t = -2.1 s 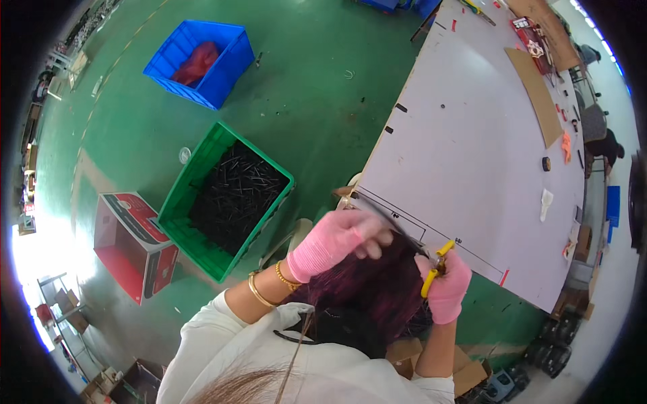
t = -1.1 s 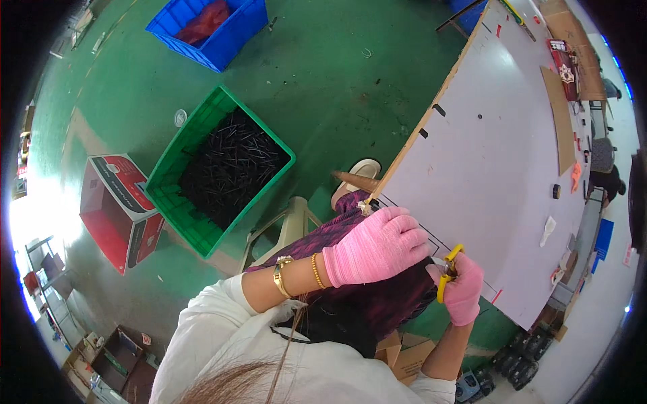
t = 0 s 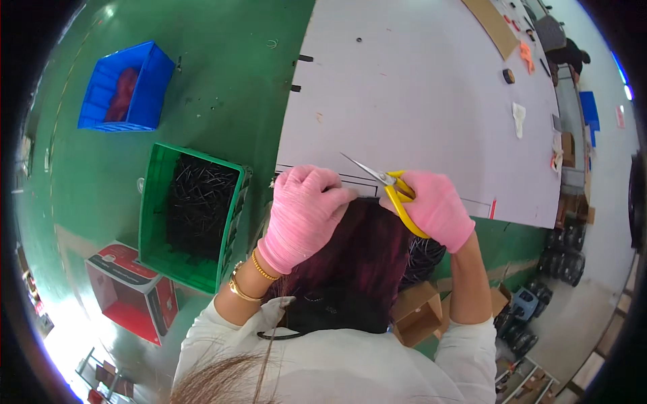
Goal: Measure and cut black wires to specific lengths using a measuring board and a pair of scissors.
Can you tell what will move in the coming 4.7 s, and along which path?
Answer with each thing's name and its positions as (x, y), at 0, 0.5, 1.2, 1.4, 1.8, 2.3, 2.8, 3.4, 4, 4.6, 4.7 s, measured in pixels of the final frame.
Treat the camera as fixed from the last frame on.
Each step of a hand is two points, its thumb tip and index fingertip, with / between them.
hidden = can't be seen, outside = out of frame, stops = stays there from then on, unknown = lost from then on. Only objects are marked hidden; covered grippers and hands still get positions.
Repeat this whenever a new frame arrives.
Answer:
yellow-handled scissors: (392, 186) (381, 178) (374, 175) (373, 175) (378, 187) (369, 274) (354, 273) (353, 276) (402, 249) (393, 209) (383, 198)
long black wire bundle: (368, 199) (367, 195) (362, 197) (361, 197) (360, 197) (388, 224) (392, 235) (409, 237) (382, 246) (335, 185) (321, 177)
short cut black wire pieces: hidden hidden hidden hidden hidden hidden hidden (354, 239) (351, 257) hidden hidden
left hand: (338, 204)/(350, 196) (351, 203)/(360, 192) (358, 200)/(362, 191) (358, 199)/(361, 191) (356, 197)/(359, 190) (350, 228)/(350, 225) (352, 241)/(352, 236) (362, 245)/(383, 236) (338, 265)/(371, 262) (263, 231)/(267, 220) (326, 237)/(339, 229)
right hand: (381, 196)/(398, 187) (379, 194)/(399, 186) (380, 191)/(397, 189) (381, 192)/(394, 187) (383, 198)/(390, 186) (354, 286)/(359, 282) (351, 264)/(338, 283) (338, 282)/(338, 285) (390, 246)/(401, 235) (378, 212)/(397, 207) (373, 201)/(384, 196)

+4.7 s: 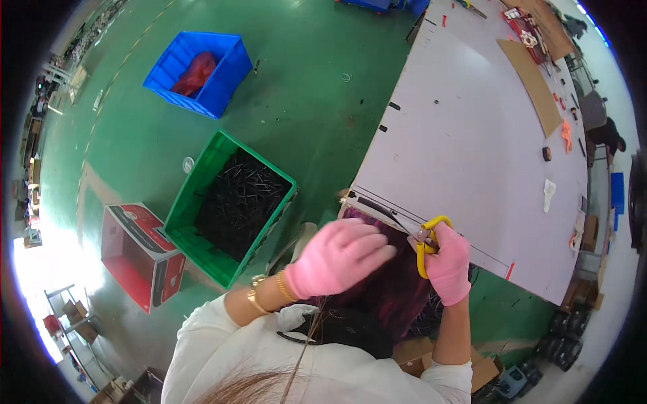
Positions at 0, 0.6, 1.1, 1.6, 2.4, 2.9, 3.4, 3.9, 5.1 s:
yellow-handled scissors: (425, 236) (425, 236) (424, 234) (443, 234) (423, 221) (417, 218) (417, 216) (456, 281) (374, 308)
long black wire bundle: (378, 207) (366, 204) (365, 205) (414, 233) (410, 231) (404, 231) (403, 230) (419, 260) (426, 283)
left hand: (372, 257)/(387, 251) (402, 243)/(408, 231) (400, 241)/(410, 231) (382, 232)/(401, 227) (392, 230)/(407, 225) (403, 234)/(410, 224) (402, 233)/(408, 223) (397, 256)/(397, 251) (392, 278)/(395, 275)
right hand: (415, 237)/(426, 235) (411, 240)/(427, 236) (412, 239)/(426, 233) (429, 243)/(445, 239) (426, 233)/(439, 235) (422, 232)/(432, 233) (423, 231)/(432, 234) (435, 273)/(449, 275) (355, 312)/(358, 313)

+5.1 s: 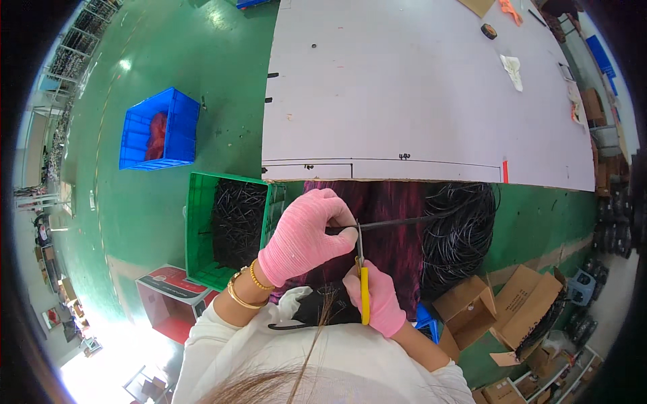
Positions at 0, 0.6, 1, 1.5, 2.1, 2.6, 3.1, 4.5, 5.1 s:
yellow-handled scissors: (362, 269) (401, 283) (399, 232) (374, 217) (362, 184) (358, 177) (358, 173) (357, 169) (375, 162)
long black wire bundle: (386, 223) (398, 220) (379, 231) (359, 225) (321, 180) (300, 176) (303, 175) (343, 176) (350, 176)
short cut black wire pieces: hidden (342, 225) (324, 229) hidden hidden hidden hidden hidden hidden
left hand: (344, 232)/(343, 228) (344, 234)/(374, 230) (322, 235)/(353, 225) (297, 234)/(296, 205) (321, 209)/(322, 199) (331, 202)/(328, 187) (333, 199)/(331, 181) (330, 194)/(334, 179) (320, 188)/(329, 174)
right hand: (340, 279)/(349, 279) (373, 282)/(387, 274) (385, 238)/(396, 228) (348, 232)/(355, 224) (353, 192)/(361, 179) (355, 192)/(357, 175) (351, 188)/(354, 171) (352, 182)/(358, 168) (376, 172)/(394, 168)

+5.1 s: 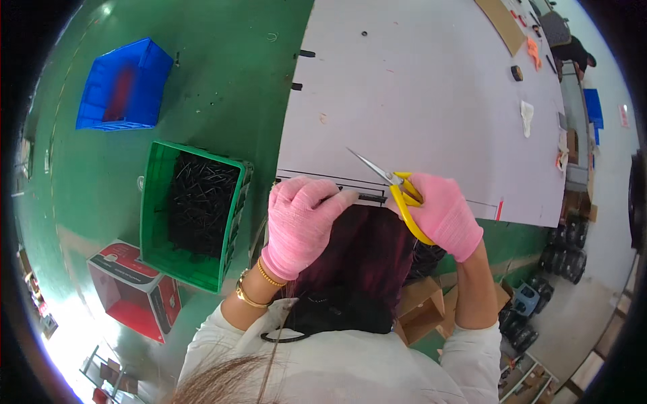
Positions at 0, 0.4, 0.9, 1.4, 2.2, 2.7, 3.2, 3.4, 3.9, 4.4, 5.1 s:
yellow-handled scissors: (397, 186) (393, 183) (381, 177) (375, 174) (383, 278) (357, 280) (357, 280) (358, 282) (426, 290) (416, 256) (415, 227)
long black wire bundle: (370, 198) (367, 198) (370, 199) (358, 198) (392, 225) (400, 246) (398, 243) (407, 244) (413, 249) (397, 248) (403, 220)
short cut black wire pieces: hidden hidden hidden hidden hidden hidden hidden (354, 249) (358, 257) (302, 229) (297, 200)
left hand: (333, 206)/(352, 195) (329, 205)/(349, 197) (365, 203)/(371, 191) (362, 202)/(367, 190) (357, 230)/(355, 226) (360, 254)/(361, 249) (355, 249)/(356, 245) (363, 255)/(380, 249) (361, 267)/(393, 260) (359, 253)/(405, 192) (362, 223)/(381, 204)
right hand: (398, 199)/(414, 196) (392, 196)/(407, 188) (391, 194)/(406, 190) (385, 192)/(395, 188) (371, 282)/(374, 280) (349, 275)/(343, 281) (346, 283)/(340, 286) (349, 286)/(342, 291) (387, 285)/(406, 275) (392, 251)/(398, 239) (387, 227)/(397, 218)

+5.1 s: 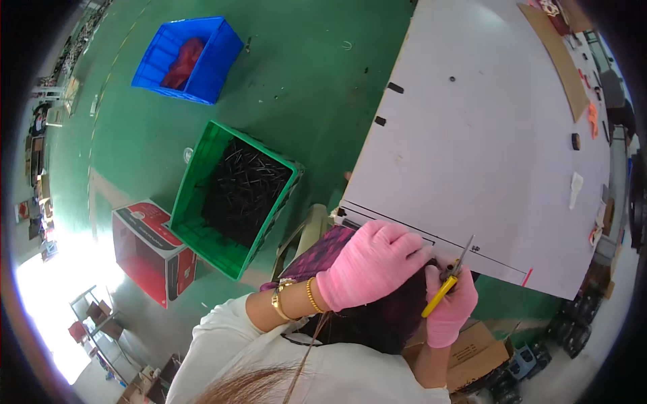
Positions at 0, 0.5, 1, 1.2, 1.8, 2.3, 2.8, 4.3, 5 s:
yellow-handled scissors: (451, 277) (455, 269) (456, 266) (454, 266) (462, 284) (453, 288) (473, 300) (453, 250) (454, 246)
long black wire bundle: (442, 267) (449, 260) (451, 255) (449, 255) (454, 283) (449, 281) (470, 302) (431, 247) (433, 246)
short cut black wire pieces: (351, 224) (358, 226) (359, 226) (357, 225) (375, 232) (381, 232) (376, 227) hidden hidden
left hand: (405, 262)/(428, 250) (409, 262)/(431, 243) (410, 262)/(426, 244) (409, 263)/(425, 245) (400, 252)/(418, 246) (397, 247)/(411, 244) (396, 240)/(402, 237) (405, 257)/(421, 244) (407, 255)/(421, 240)
right hand: (426, 270)/(437, 263) (434, 260)/(444, 257) (435, 259)/(446, 256) (434, 259)/(446, 257) (440, 273)/(450, 270) (434, 279)/(445, 277) (445, 293)/(448, 285) (435, 252)/(444, 253) (437, 249)/(440, 249)

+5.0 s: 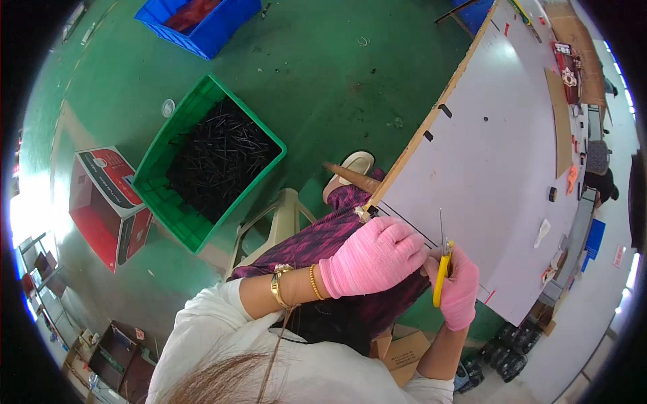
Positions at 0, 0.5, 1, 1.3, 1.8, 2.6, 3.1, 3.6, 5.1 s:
yellow-handled scissors: (445, 260) (441, 258) (438, 253) (437, 252) (436, 250) (439, 252) (433, 241) (429, 234) (427, 233)
long black wire bundle: (429, 257) (425, 254) (423, 251) (422, 251) (421, 250) (417, 252) (414, 247) (414, 251) (408, 248)
left hand: (405, 261)/(421, 249) (400, 260)/(419, 249) (397, 257)/(418, 247) (397, 256)/(419, 247) (399, 255)/(418, 247) (396, 247)/(412, 244) (396, 243)/(412, 240) (408, 250)/(423, 246) (411, 252)/(420, 245)
right hand: (430, 260)/(431, 260) (423, 257)/(429, 254) (422, 254)/(429, 251) (425, 254)/(428, 254) (423, 253)/(427, 252) (431, 261)/(441, 263) (432, 253)/(441, 248) (431, 252)/(438, 250) (429, 252)/(436, 252)

